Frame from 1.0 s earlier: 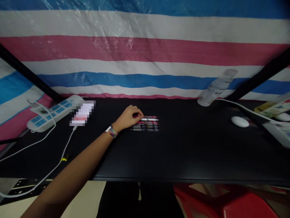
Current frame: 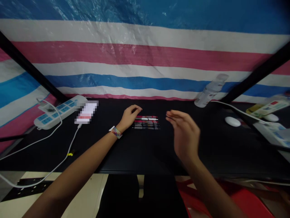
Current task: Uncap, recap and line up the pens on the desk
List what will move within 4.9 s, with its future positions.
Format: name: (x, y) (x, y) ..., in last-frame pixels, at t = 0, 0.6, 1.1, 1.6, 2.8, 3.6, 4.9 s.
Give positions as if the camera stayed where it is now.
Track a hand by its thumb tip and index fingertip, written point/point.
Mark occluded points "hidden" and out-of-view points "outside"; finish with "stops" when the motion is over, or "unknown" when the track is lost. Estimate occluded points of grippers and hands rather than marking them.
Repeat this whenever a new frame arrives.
right hand: (166, 119)/(160, 114) (154, 111)/(150, 107) (153, 112)/(149, 110) (148, 115)/(144, 114) (154, 112)/(148, 110) (154, 115)/(149, 111) (153, 116)/(149, 112)

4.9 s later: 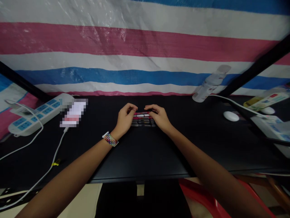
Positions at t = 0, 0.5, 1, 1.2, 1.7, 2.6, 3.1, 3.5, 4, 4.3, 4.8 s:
left hand: (135, 109)/(137, 109) (137, 110)/(139, 111) (132, 107)/(134, 107) (125, 106)/(130, 103) (124, 107)/(120, 100) unknown
right hand: (150, 114)/(144, 110) (149, 111)/(144, 110) (152, 110)/(148, 108) (160, 108)/(154, 102) (161, 108)/(162, 101) stops

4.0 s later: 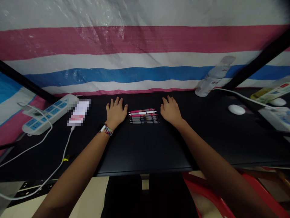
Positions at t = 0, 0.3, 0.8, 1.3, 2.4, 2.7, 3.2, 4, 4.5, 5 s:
gray and black pen: (145, 122) (145, 122) (145, 122) (145, 122) (145, 122) (145, 122) (140, 124) (140, 128) (140, 112) (143, 104)
left hand: (127, 105)/(123, 98) (127, 105)/(123, 98) (127, 105)/(123, 98) (126, 100)/(127, 98) (136, 102)/(140, 108) (136, 102)/(140, 108) (133, 100)/(138, 106) (132, 100)/(137, 106) (141, 104)/(142, 109) (137, 102)/(137, 103)
right hand: (163, 105)/(163, 98) (163, 105)/(163, 98) (162, 105)/(163, 98) (159, 101)/(155, 97) (148, 110)/(143, 108) (147, 111)/(142, 109) (140, 121)/(139, 125) (139, 131)/(141, 130) (144, 114)/(141, 114) (153, 101)/(152, 102)

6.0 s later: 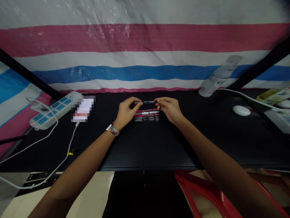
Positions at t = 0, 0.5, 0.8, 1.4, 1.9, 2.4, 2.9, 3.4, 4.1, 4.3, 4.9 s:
left hand: (143, 103)/(142, 103) (143, 105)/(145, 104) (142, 104)/(143, 106) (139, 99)/(139, 102) (140, 99)/(139, 100) (140, 100)/(139, 98) (134, 99)/(134, 97) (133, 98)/(134, 96) (134, 100)/(136, 97) (138, 100)/(138, 104) (137, 104)/(139, 97)
right hand: (155, 99)/(155, 100) (154, 100)/(154, 101) (153, 101)/(153, 102) (154, 99)/(155, 99) (157, 99)/(157, 98) (156, 99)/(156, 98) (162, 97)/(161, 97) (164, 97)/(163, 96) (161, 97)/(161, 97) (158, 99)/(157, 98) (158, 100)/(156, 99)

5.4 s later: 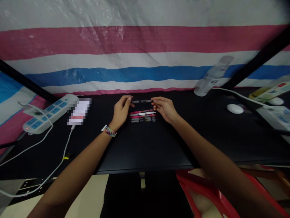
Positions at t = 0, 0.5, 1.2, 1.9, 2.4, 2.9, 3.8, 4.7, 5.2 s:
gray and black pen: (142, 101) (143, 102) (144, 99) (144, 98) (144, 98) (143, 97) (144, 98) (141, 107) (142, 109)
left hand: (132, 99)/(134, 97) (134, 101)/(135, 101) (136, 101)/(135, 100) (135, 101)/(135, 99) (135, 101)/(134, 98) (135, 101)/(133, 98) (134, 99)/(134, 100) (134, 107)/(135, 107) (134, 108)/(136, 110)
right hand: (152, 100)/(152, 99) (152, 100)/(152, 99) (158, 96)/(152, 94) (157, 95)/(154, 92) (156, 94)/(153, 92) (153, 98)/(152, 91) (155, 93)/(152, 94) (150, 106)/(148, 107) (150, 107)/(148, 109)

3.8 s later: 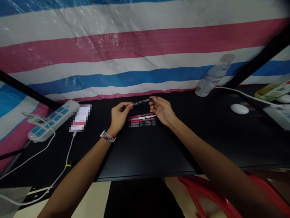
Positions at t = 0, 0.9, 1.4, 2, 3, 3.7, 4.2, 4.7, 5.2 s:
gray and black pen: (142, 102) (140, 110) (141, 113) (140, 114) hidden hidden hidden hidden (142, 113)
gray and black pen: (142, 125) (142, 125) (142, 125) (142, 125) (140, 128) (139, 134) (140, 132) (141, 113) (142, 107)
left hand: (132, 104)/(132, 104) (133, 111)/(134, 111) (133, 113)/(135, 114) (135, 108)/(138, 109) (133, 107)/(137, 110) (133, 107)/(137, 110) (133, 107)/(136, 109) (140, 112)/(140, 114) (134, 107)/(134, 108)
right hand: (152, 97)/(150, 97) (149, 109)/(147, 111) (150, 110)/(148, 113) (146, 110)/(142, 108) (140, 127)/(139, 128) (139, 131)/(141, 129) (139, 132)/(140, 134) (142, 114)/(143, 115) (150, 103)/(149, 104)

